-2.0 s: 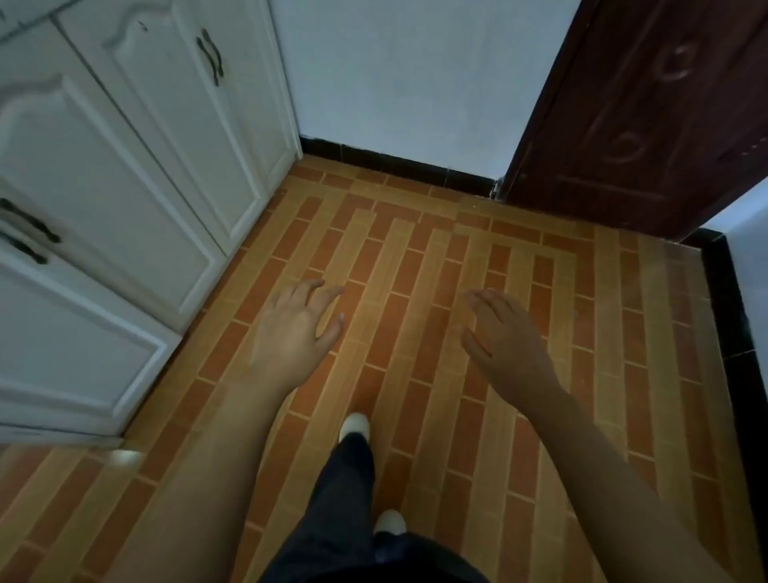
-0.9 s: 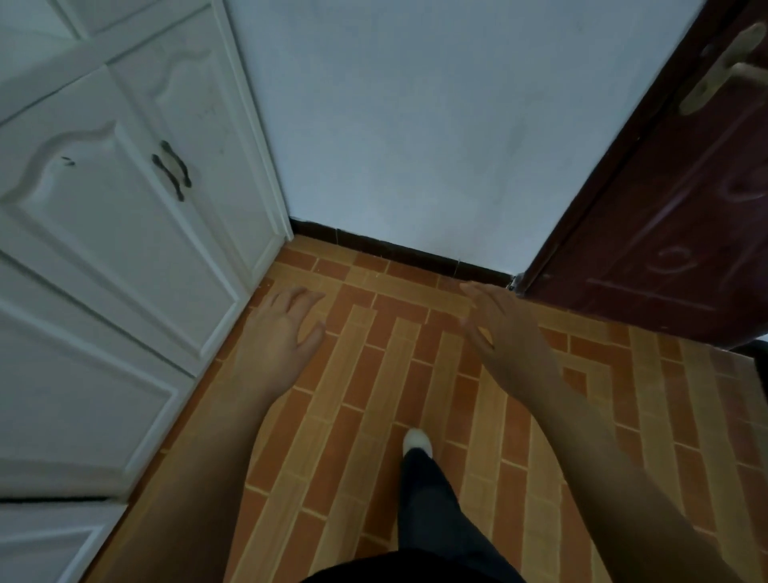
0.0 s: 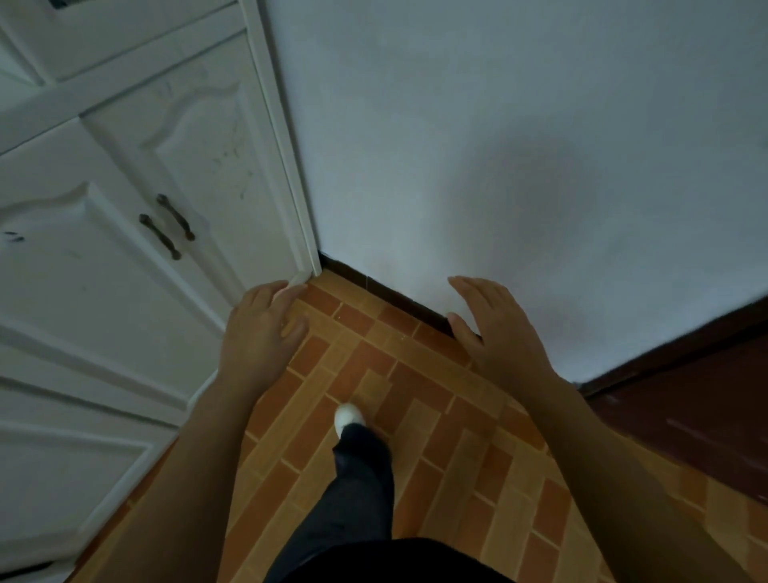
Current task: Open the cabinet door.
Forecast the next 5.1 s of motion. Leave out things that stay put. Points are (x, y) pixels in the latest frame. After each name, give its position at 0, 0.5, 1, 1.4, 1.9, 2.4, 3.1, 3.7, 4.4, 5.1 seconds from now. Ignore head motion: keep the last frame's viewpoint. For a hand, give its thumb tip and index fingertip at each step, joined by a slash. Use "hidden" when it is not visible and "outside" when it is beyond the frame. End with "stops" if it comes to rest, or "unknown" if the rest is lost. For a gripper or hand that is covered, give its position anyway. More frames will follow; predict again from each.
white glass-paned cabinet door with stickers: (114, 24) (114, 24) (114, 24) (114, 24) (114, 24) (114, 24) (114, 24) outside outside outside
left hand: (307, 313)/(301, 290) (268, 167)/(262, 159) (190, 170)/(177, 154) (114, 133)/(79, 110) outside outside outside outside outside outside
right hand: (450, 311)/(450, 284) (359, 159)/(362, 149) (270, 128)/(264, 119) (205, 85)/(188, 76) outside outside outside outside outside outside

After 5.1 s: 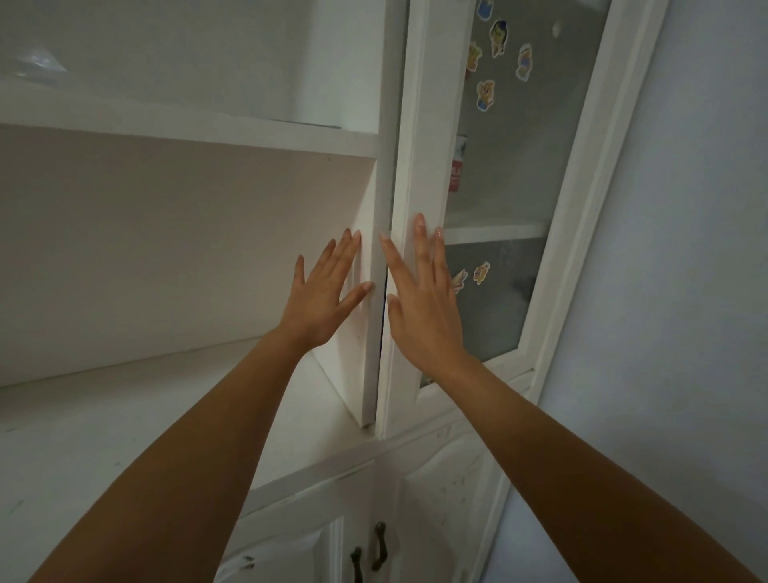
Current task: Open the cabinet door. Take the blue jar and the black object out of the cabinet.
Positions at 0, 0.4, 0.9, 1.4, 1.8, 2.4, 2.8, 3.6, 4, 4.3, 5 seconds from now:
white glass-paned cabinet door with stickers: (506, 186) (510, 190) (530, 193) (551, 207) (578, 215) (659, 238) (705, 240) (747, 248) (753, 241) (763, 234) outside
left hand: (370, 282)/(354, 232) (372, 282)/(353, 232) (378, 286)/(361, 238) (384, 320)/(374, 264) (379, 322)/(377, 267) (538, 438)/(545, 385) (584, 455)/(593, 395) (676, 466)/(673, 398) (699, 465)/(698, 394) (701, 456)/(708, 391) (681, 436)/(699, 382)
right hand: (391, 289)/(389, 226) (399, 301)/(392, 286) (426, 325)/(434, 315) (460, 339)/(469, 278) (503, 351)/(515, 285) (606, 384)/(659, 306) (690, 404)/(750, 321) outside outside outside outside

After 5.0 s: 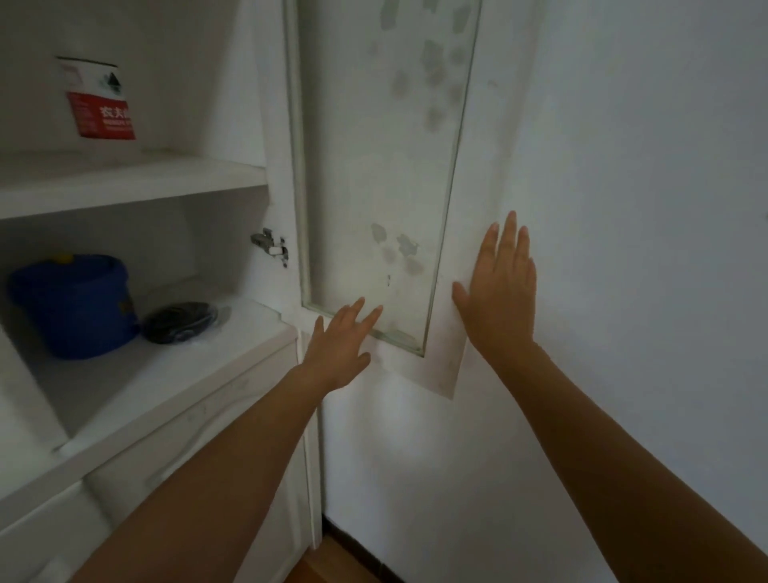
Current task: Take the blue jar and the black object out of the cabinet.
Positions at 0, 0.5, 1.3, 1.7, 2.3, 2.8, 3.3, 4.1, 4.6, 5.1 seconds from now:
white glass-paned cabinet door with stickers: (390, 168) (355, 236) stops
blue jar with yellow knob: (77, 305) (77, 305) (77, 305) (77, 305) (77, 305) (77, 305) (83, 295) (94, 303) (120, 324) (130, 336)
black round object in plastic wrap: (180, 322) (180, 322) (180, 322) (180, 322) (180, 322) (180, 322) (175, 325) (188, 331) (211, 344) (224, 349)
left hand: (369, 349)/(377, 301) (199, 359)/(198, 316) (119, 386)/(116, 349) (139, 359)/(127, 324) (126, 353)/(96, 323) (130, 333)/(72, 303) (117, 292)/(49, 269) (116, 296)/(65, 272) (147, 321)/(96, 293) (163, 334)/(92, 316)
right hand: (458, 284)/(496, 226) (300, 315)/(306, 273) (235, 343)/(240, 308) (235, 313)/(234, 290) (205, 323)/(200, 300) (188, 330)/(185, 302) (179, 340)/(171, 307) (187, 344)/(178, 324) (214, 362)/(203, 339) (232, 383)/(214, 346)

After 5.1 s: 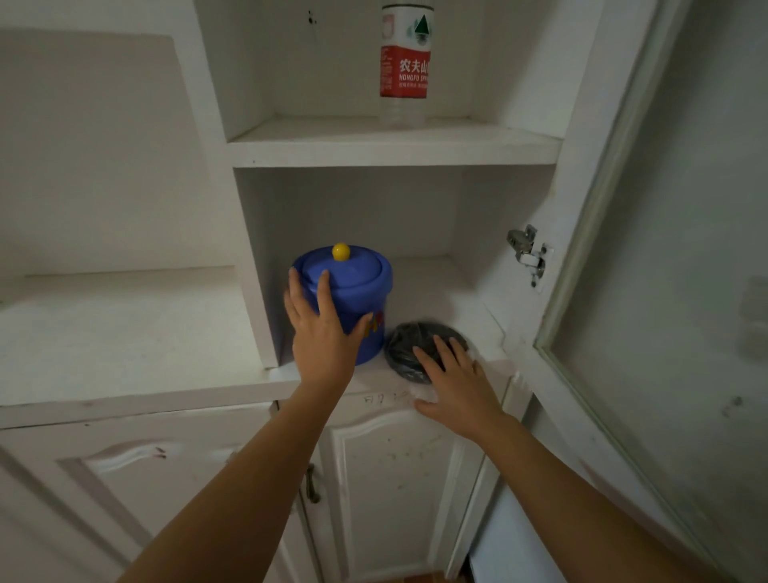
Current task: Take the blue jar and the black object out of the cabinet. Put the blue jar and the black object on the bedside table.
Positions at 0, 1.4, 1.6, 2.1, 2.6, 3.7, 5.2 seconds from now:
blue jar with yellow knob: (344, 302) (346, 297) (341, 304) (210, 412) outside hidden hidden
black round object in plastic wrap: (425, 350) (429, 354) (430, 362) (358, 457) outside hidden hidden
left hand: (369, 313)/(323, 272) (382, 312)/(314, 266) (379, 322)/(308, 272) (262, 464)/(129, 396) unknown
right hand: (413, 394)/(415, 343) (450, 396)/(435, 355) (453, 403)/(438, 360) (397, 501)/(377, 448) outside unknown

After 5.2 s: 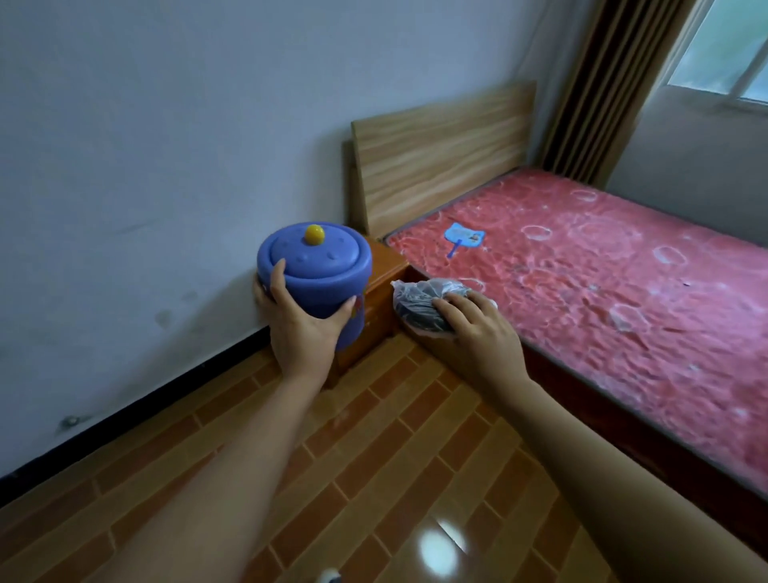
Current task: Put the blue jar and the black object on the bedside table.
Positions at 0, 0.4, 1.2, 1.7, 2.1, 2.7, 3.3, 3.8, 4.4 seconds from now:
blue jar with yellow knob: (316, 280) (314, 192) (343, 145) (338, 164) (335, 198) (333, 213) (327, 219) stops
black round object in plastic wrap: (431, 305) (383, 203) (388, 139) (373, 157) (362, 195) (356, 212) stops
left hand: (355, 300)/(285, 258) (341, 220)/(294, 192) (350, 174)/(313, 157) (341, 194)/(309, 183) (340, 223)/(312, 217) (339, 237)/(314, 231) (333, 249)/(307, 241) (332, 249)/(316, 233) (332, 250)/(317, 234)
right hand: (444, 338)/(441, 300) (403, 257)/(400, 227) (395, 181)/(386, 174) (380, 206)/(370, 195) (372, 237)/(363, 230) (365, 249)/(358, 251) (363, 261)/(351, 249) (367, 267)/(352, 260) (359, 258)/(349, 255)

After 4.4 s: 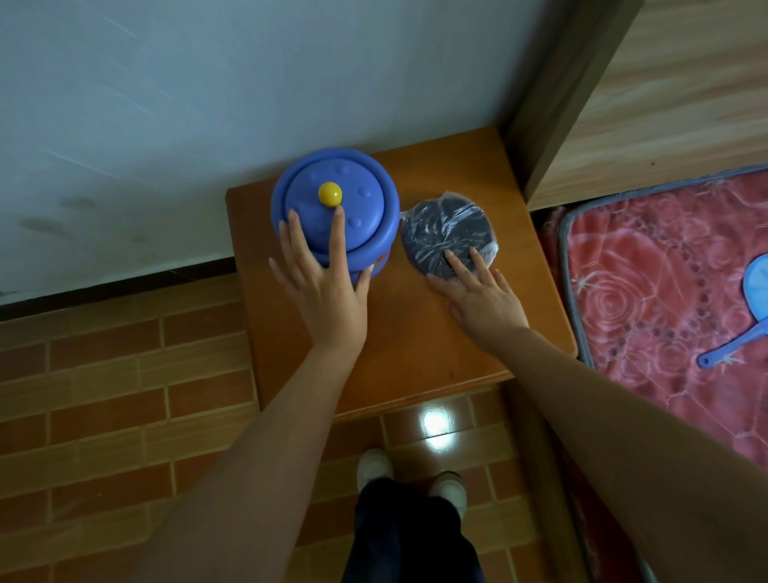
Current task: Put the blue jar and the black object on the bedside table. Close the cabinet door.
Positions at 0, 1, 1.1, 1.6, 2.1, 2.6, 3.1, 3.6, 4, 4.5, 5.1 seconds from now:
left hand: (371, 265)/(336, 210) (257, 224)/(227, 184) (179, 248)/(158, 195) unknown
right hand: (446, 296)/(428, 268) (439, 223)/(427, 159) (413, 207)/(398, 96) unknown

